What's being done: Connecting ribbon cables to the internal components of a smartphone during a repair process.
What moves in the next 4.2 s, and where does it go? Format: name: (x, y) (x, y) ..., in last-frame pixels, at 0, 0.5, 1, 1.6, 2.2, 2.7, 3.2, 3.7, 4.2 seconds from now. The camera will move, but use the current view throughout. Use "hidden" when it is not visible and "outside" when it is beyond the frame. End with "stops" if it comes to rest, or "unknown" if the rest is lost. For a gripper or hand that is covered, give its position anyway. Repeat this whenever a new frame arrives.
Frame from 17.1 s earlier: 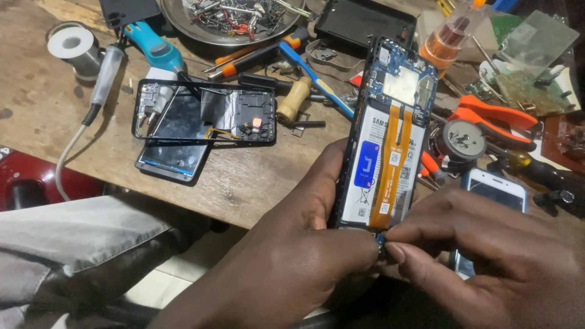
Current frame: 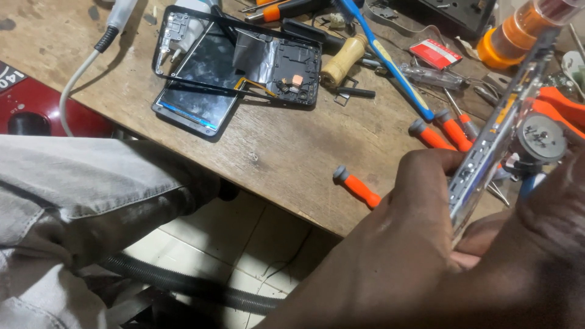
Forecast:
opened Samsung smartphone with orange ribbon cable: hidden (456, 157) (431, 128) (415, 139) (434, 153) (442, 146) (454, 141) (468, 151) (453, 160)

